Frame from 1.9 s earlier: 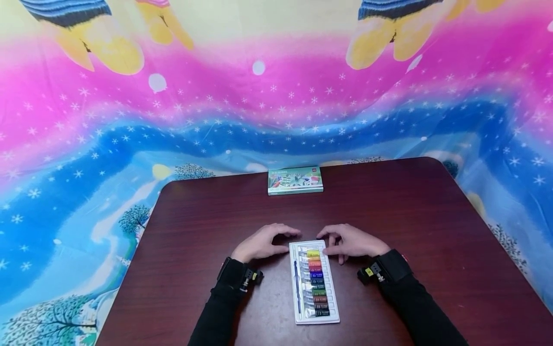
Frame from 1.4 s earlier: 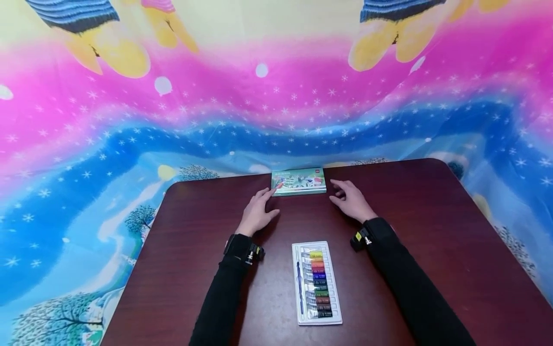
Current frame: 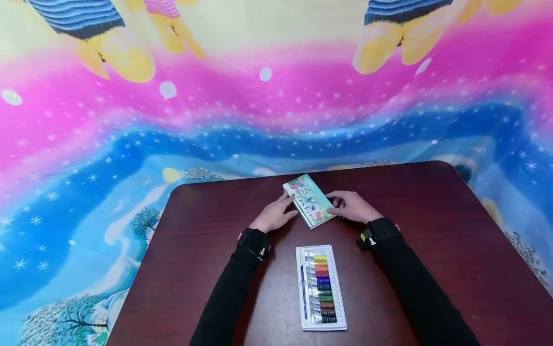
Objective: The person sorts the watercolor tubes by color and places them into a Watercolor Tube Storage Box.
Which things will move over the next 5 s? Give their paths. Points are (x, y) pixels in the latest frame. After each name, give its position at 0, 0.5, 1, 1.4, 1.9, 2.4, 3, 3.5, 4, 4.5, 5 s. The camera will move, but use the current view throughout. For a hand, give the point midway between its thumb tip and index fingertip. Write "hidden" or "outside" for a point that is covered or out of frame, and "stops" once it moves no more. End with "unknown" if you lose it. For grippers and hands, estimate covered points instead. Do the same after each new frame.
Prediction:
green illustrated watercolor box: (309, 201) (312, 200) (312, 200) (312, 199) (311, 201) (309, 204) (305, 204) (306, 205) (304, 206) (281, 211) (276, 214)
white tray of watercolor tubes: (321, 286) (321, 286) (321, 286) (321, 286) (321, 286) (322, 268) (323, 263) (322, 265) (320, 265) (327, 252) (321, 247)
left hand: (296, 203) (302, 206) (303, 206) (309, 212) (308, 215) (304, 214) (300, 214) (300, 214) (297, 214) (281, 222) (285, 220)
right hand: (327, 203) (327, 207) (327, 206) (327, 219) (326, 247) (330, 234) (330, 227) (323, 248) (326, 268) (348, 246) (336, 254)

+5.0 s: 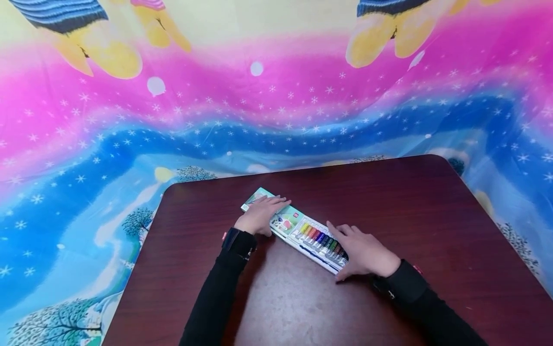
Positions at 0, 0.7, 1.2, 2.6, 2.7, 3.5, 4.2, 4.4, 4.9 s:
green illustrated watercolor box: (271, 211) (275, 216) (281, 220) (294, 228) (294, 228) (307, 231) stops
left hand: (280, 218) (287, 223) (293, 227) (278, 221) (279, 221) (292, 225) stops
right hand: (331, 250) (336, 253) (333, 249) (335, 246) (335, 246) (324, 238) stops

